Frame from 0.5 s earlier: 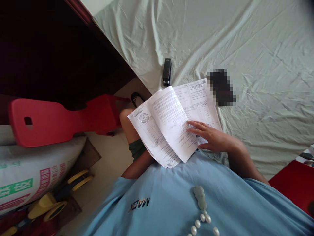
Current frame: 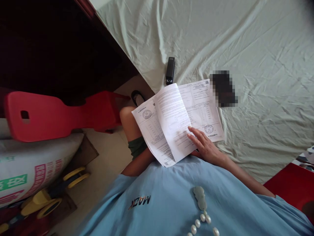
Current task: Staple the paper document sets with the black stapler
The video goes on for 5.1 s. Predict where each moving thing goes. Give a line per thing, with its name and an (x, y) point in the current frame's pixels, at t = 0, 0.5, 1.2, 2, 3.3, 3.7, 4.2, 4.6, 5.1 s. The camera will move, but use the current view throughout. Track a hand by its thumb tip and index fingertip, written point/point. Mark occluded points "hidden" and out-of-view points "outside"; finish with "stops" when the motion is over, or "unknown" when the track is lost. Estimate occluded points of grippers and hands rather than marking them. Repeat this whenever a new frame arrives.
set of printed white paper sheets: (178, 121) (197, 110) (191, 114) (189, 114) (191, 120) (192, 120) (193, 120) (193, 121) (190, 120)
right hand: (189, 150)/(188, 134) (220, 132)/(228, 120) (215, 125)/(213, 122) (211, 106)/(209, 105) (176, 91)/(173, 95) (177, 91)/(174, 93) (178, 91)/(175, 94) (177, 93)/(175, 94) (173, 88)/(175, 95)

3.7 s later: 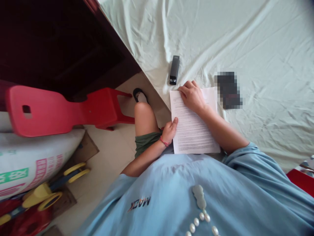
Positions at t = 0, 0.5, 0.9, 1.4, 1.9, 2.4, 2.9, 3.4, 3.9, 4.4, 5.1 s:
set of printed white paper sheets: (195, 121) (196, 121) (196, 123) (192, 121) (189, 116) (188, 114) (188, 113) (192, 120) (191, 115) (194, 114) (195, 122)
left hand: (177, 117)/(181, 127) (178, 117)/(179, 127) (178, 118)/(175, 129) (173, 115)/(181, 121) (169, 116)/(175, 116) (167, 116)/(173, 116) (168, 118)/(174, 117) (171, 115)/(177, 120) (173, 108)/(175, 116) (176, 108)/(177, 115) (181, 92)/(178, 97)
right hand: (180, 91)/(177, 93) (182, 91)/(178, 93) (181, 93)/(178, 94) (176, 88)/(178, 95) (174, 87)/(176, 95) (172, 87)/(174, 93) (173, 86)/(174, 92) (176, 85)/(176, 89) (180, 78)/(180, 84) (178, 79)/(178, 82) (178, 84)/(170, 80)

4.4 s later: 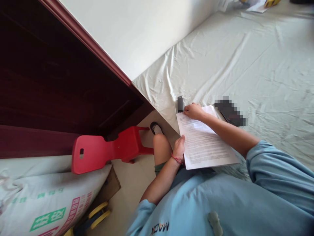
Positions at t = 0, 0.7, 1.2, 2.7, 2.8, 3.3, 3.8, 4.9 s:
set of printed white paper sheets: (204, 138) (206, 144) (205, 146) (202, 136) (202, 136) (203, 135) (203, 142) (200, 142)
left hand: (186, 135)/(189, 141) (187, 122)/(187, 126) (186, 123)/(185, 129) (181, 118)/(181, 119) unknown
right hand: (184, 112)/(185, 114) (184, 117)/(178, 115) (181, 118)/(177, 116) (185, 108)/(187, 112) (186, 108)/(185, 109) (187, 113)/(176, 111) (193, 115)/(187, 114) (211, 129)/(212, 122)

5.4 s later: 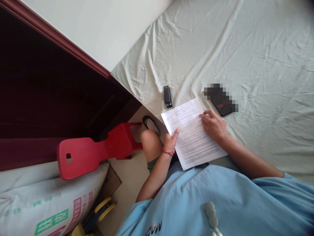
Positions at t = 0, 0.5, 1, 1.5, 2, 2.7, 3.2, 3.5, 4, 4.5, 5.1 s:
left hand: (179, 128)/(178, 128) (179, 140)/(184, 140) (176, 140)/(184, 138) (185, 144)/(187, 141) (185, 143)/(187, 142) (176, 139)/(184, 138) (177, 140)/(184, 138) (177, 140)/(184, 137) (177, 141)/(184, 139) (178, 142)/(184, 140) (174, 135)/(179, 135)

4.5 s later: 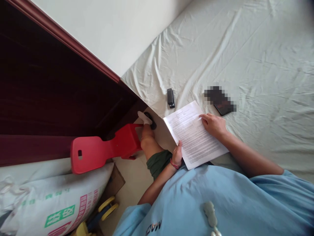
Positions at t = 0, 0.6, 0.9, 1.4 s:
left hand: (179, 141)/(186, 140) (176, 134)/(181, 135) (176, 134)/(181, 135) (178, 136)/(175, 145)
right hand: (202, 119)/(199, 117) (204, 119)/(200, 116) (205, 118)/(206, 118) (205, 116)/(205, 119)

